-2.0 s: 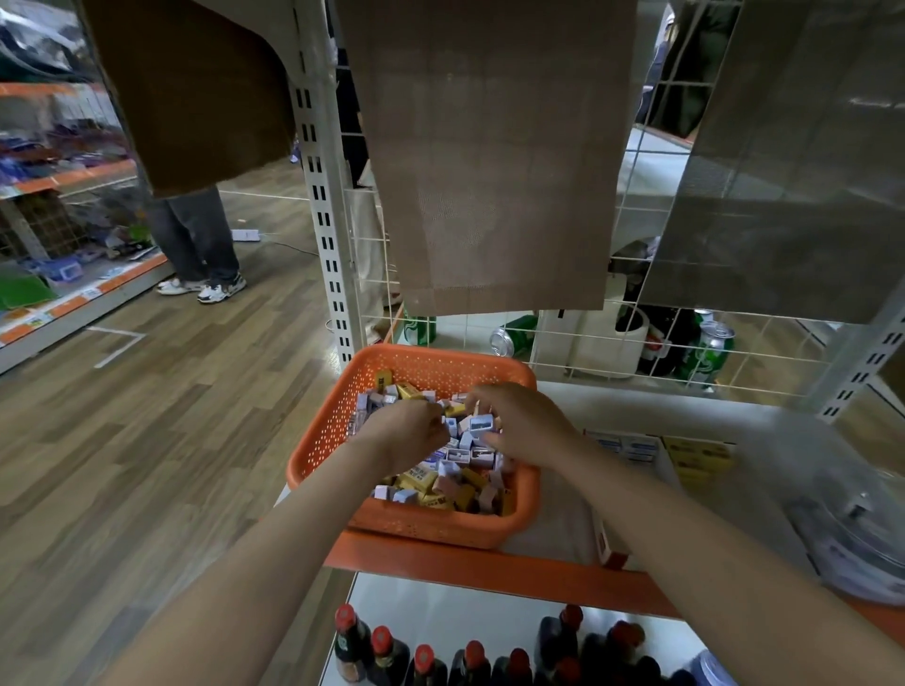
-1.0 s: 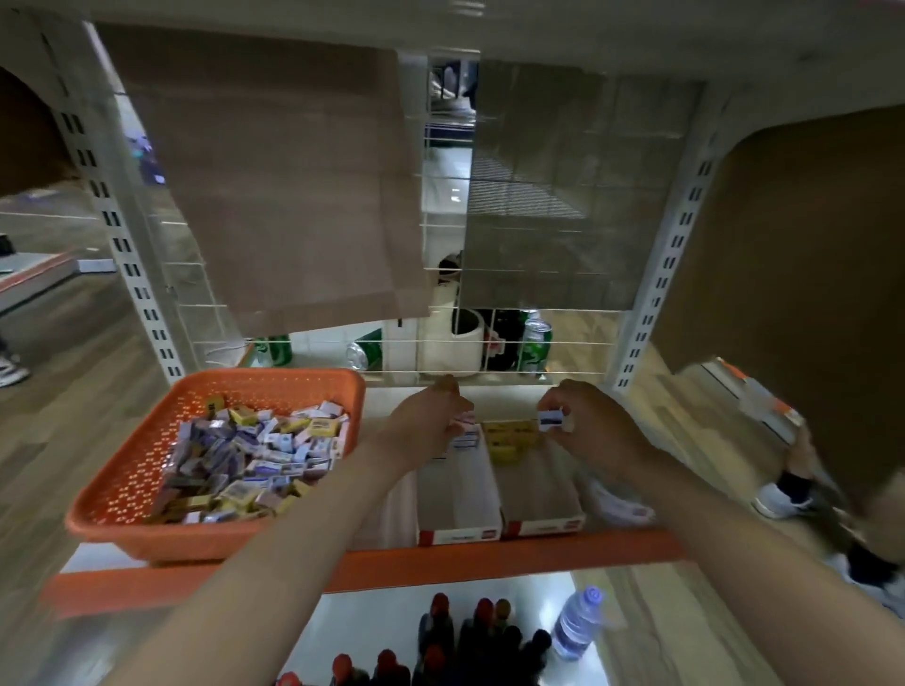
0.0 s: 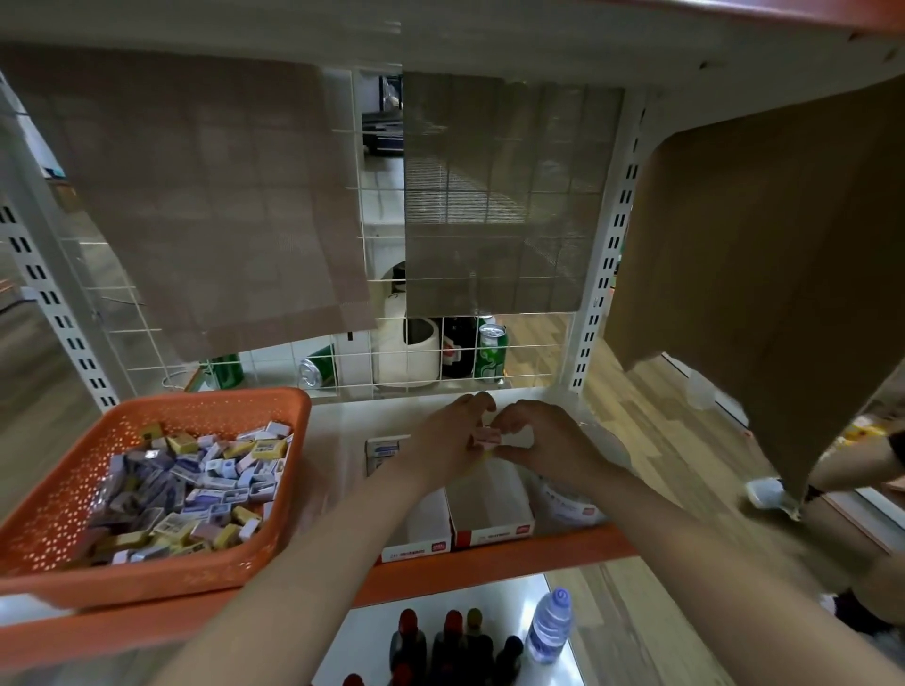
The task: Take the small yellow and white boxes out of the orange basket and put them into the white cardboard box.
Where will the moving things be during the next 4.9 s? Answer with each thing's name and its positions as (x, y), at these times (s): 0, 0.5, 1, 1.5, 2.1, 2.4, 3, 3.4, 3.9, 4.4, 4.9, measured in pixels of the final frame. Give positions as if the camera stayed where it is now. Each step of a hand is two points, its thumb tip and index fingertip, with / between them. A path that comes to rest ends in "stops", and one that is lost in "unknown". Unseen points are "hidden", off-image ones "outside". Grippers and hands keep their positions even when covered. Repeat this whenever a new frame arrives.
small pinkish white box: (485, 437) (512, 416) (552, 426) (574, 439) hidden hidden hidden hidden hidden hidden hidden
small white and blue box: hidden hidden hidden hidden hidden hidden hidden (224, 485) (242, 474) (321, 422) (515, 429)
left hand: (485, 438)/(493, 402) (477, 443)/(488, 400) (468, 455)/(473, 420) (472, 455)/(476, 418) (398, 433)/(401, 417) (252, 440)/(254, 424) (149, 500)/(160, 492) (158, 523)/(199, 494) (166, 499)/(172, 490) (229, 451)/(234, 441) (374, 429)/(372, 415)
right hand: (491, 452)/(494, 429) (525, 434)/(528, 417) (545, 442)/(561, 429) (577, 455)/(574, 436) (452, 441)/(454, 421) (294, 447)/(296, 432) (207, 504)/(223, 494) (223, 493)/(228, 476) (246, 479)/(226, 459) (320, 428)/(311, 419) (520, 441)/(514, 433)

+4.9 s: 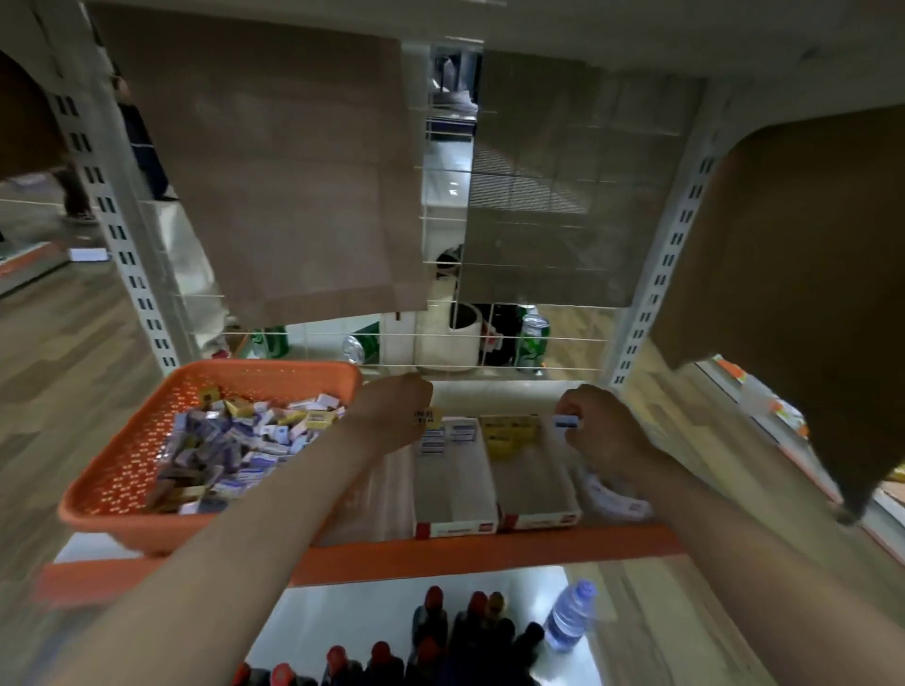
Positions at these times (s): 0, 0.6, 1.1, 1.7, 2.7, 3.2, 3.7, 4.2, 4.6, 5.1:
small white and blue box: (566, 420) (621, 439) hidden hidden hidden hidden hidden hidden hidden hidden
small yellow box: (428, 417) (491, 433) (512, 439) (543, 400) (520, 435) (516, 438) (518, 437) hidden hidden hidden
left hand: (429, 408)/(427, 394) (492, 430)/(496, 413) (501, 432)/(494, 419) (506, 438)/(506, 412) (491, 466)/(483, 468) (494, 468)/(481, 468) (497, 468)/(481, 466) (391, 393)/(400, 379) (213, 436)/(223, 412) (185, 438)/(215, 416)
right hand: (570, 432)/(564, 423) (613, 452)/(599, 424) (500, 454)/(501, 434) (535, 418)/(546, 398) (522, 439)/(518, 422) (518, 444)/(517, 435) (525, 442)/(522, 440) (436, 394)/(428, 395) (300, 430)/(286, 430) (279, 435)/(270, 442)

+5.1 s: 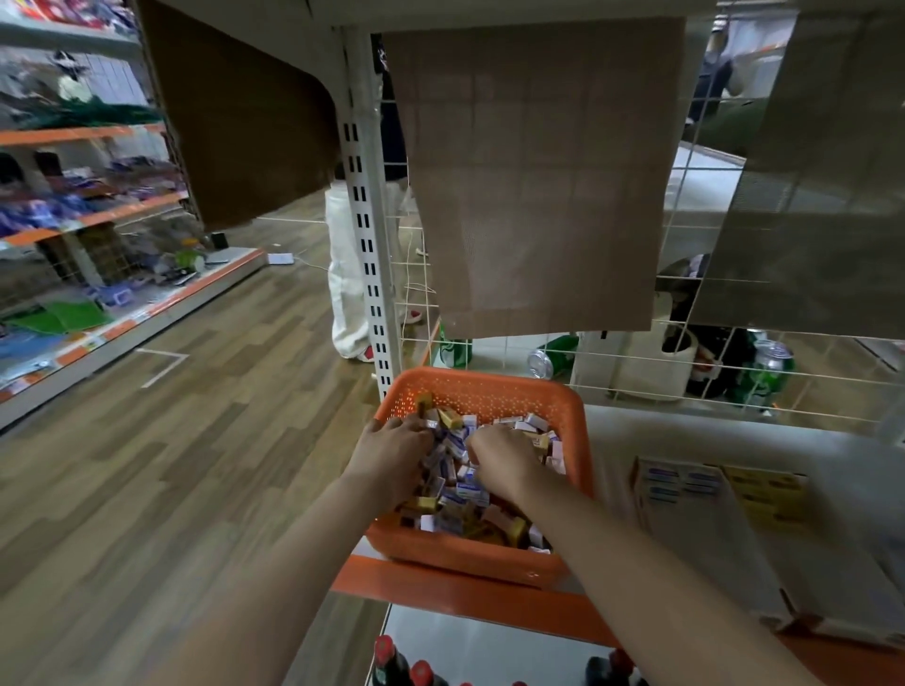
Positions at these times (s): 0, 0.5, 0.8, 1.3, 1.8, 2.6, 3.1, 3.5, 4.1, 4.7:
small white and blue box: hidden hidden (480, 459) (556, 427) (701, 440) (664, 485) (662, 494) stops
small white and blue box: hidden hidden hidden hidden (619, 446) (633, 460) (637, 463) (679, 476) outside hidden
left hand: (422, 448)/(442, 428) (420, 443)/(436, 424) (429, 452)/(435, 428) (497, 443)/(498, 426) (631, 448)/(626, 427) (644, 460)/(641, 433) (649, 465)/(645, 440) (687, 471)/(678, 447) (788, 494)/(779, 456) (763, 481)/(758, 447)
right hand: (495, 455)/(484, 460) (489, 460)/(481, 458) (479, 456)/(478, 444) (552, 443)/(546, 422) (700, 460)/(693, 435) (665, 480)/(657, 468) (666, 476)/(661, 454) (684, 492)/(681, 472) outside outside

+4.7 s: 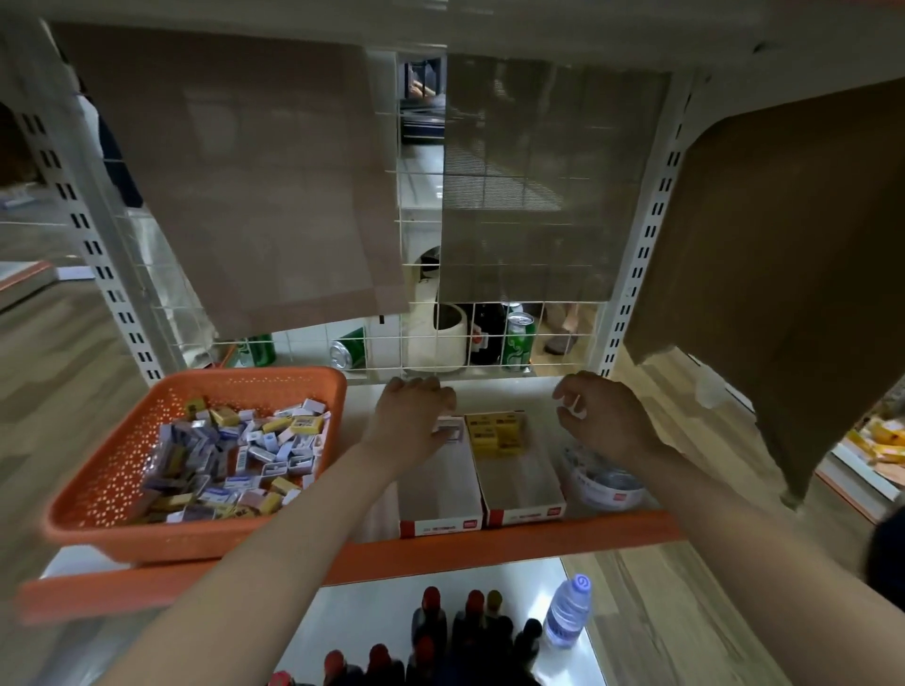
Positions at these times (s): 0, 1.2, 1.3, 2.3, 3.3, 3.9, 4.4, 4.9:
small white and blue box: hidden hidden hidden (272, 418) (404, 381) (453, 432) (446, 446) (442, 446)
small white and blue box: hidden hidden hidden hidden (300, 403) (389, 408) (399, 416) (399, 418)
left hand: (456, 416)/(457, 391) (188, 433)/(203, 403) (188, 433)/(203, 406) (203, 441)/(206, 435) (301, 403)/(309, 395) (389, 408)/(388, 395) (402, 413)/(398, 399) (404, 416)/(400, 402)
right hand: (561, 411)/(553, 400) (272, 446)/(263, 443) (261, 445)/(251, 444) (282, 412)/(260, 410) (408, 389)/(398, 378) (456, 435)/(450, 423) (455, 437)/(446, 433) (441, 437)/(440, 437)

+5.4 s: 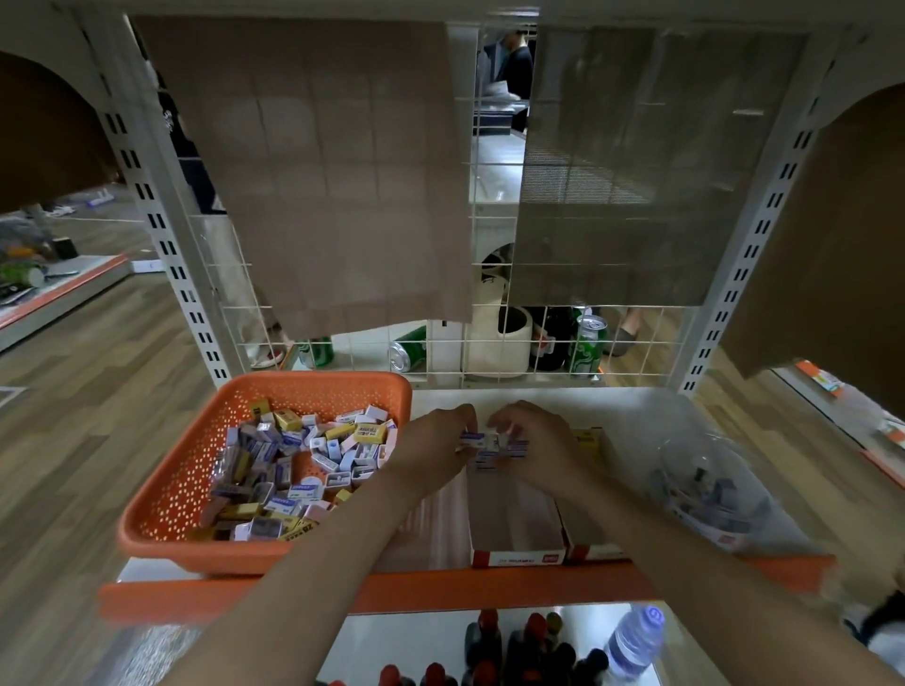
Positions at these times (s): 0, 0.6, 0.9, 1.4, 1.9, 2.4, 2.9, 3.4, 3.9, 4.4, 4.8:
small white and blue box: (478, 440) (564, 402) (540, 439) (517, 457) (514, 459) hidden hidden hidden hidden hidden hidden
small white and blue box: hidden hidden hidden hidden hidden hidden hidden hidden (307, 451) (332, 443) (420, 407)
left hand: (476, 436)/(473, 419) (485, 436)/(482, 400) (480, 448)/(478, 417) (474, 447)/(469, 433) (472, 459)/(475, 437) (398, 407)/(409, 379) (231, 460)/(251, 431) (222, 458)/(247, 430) (232, 448)/(245, 435) (252, 448)/(249, 434) (333, 417)/(344, 404)
right hand: (488, 460)/(487, 428) (540, 413)/(553, 400) (534, 452)/(535, 440) (512, 453)/(514, 441) (514, 449)/(511, 446) (450, 412)/(448, 407) (312, 463)/(307, 457) (267, 490)/(256, 481) (302, 464)/(294, 446) (340, 453)/(326, 430) (422, 422)/(415, 404)

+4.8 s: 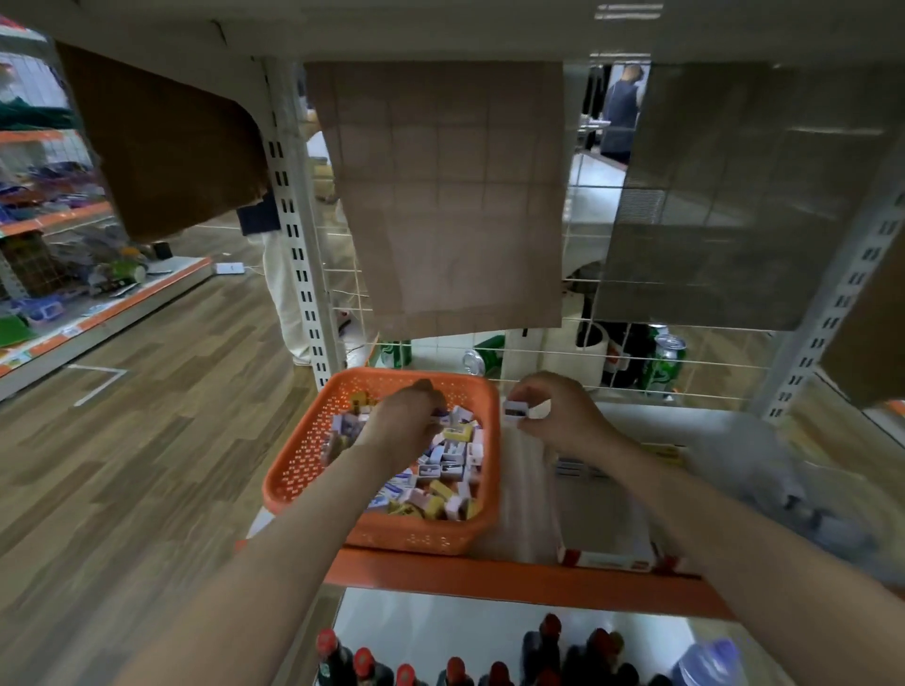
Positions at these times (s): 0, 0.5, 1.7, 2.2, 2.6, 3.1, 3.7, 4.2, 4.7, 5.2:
small white and blue box: (516, 409) (748, 432) hidden hidden hidden hidden hidden hidden hidden hidden
small white and blue box: (441, 417) (599, 429) (626, 435) (633, 428) (618, 437) (607, 459) (600, 464) hidden hidden hidden
left hand: (437, 412)/(445, 400) (597, 433)/(605, 418) (623, 447)/(629, 387) (571, 449)/(572, 409) (564, 454)/(560, 422) (558, 470)/(555, 453) (560, 479)/(559, 454) (486, 405)/(501, 368) (341, 437)/(356, 408) (337, 443)/(348, 428)
right hand: (517, 423)/(511, 406) (747, 451)/(740, 435) (633, 445)/(638, 427) (621, 442)/(642, 426) (604, 454)/(613, 433) (608, 465)/(599, 450) (601, 461)/(593, 454) (533, 420)/(523, 412) (406, 447)/(396, 436) (379, 461)/(362, 459)

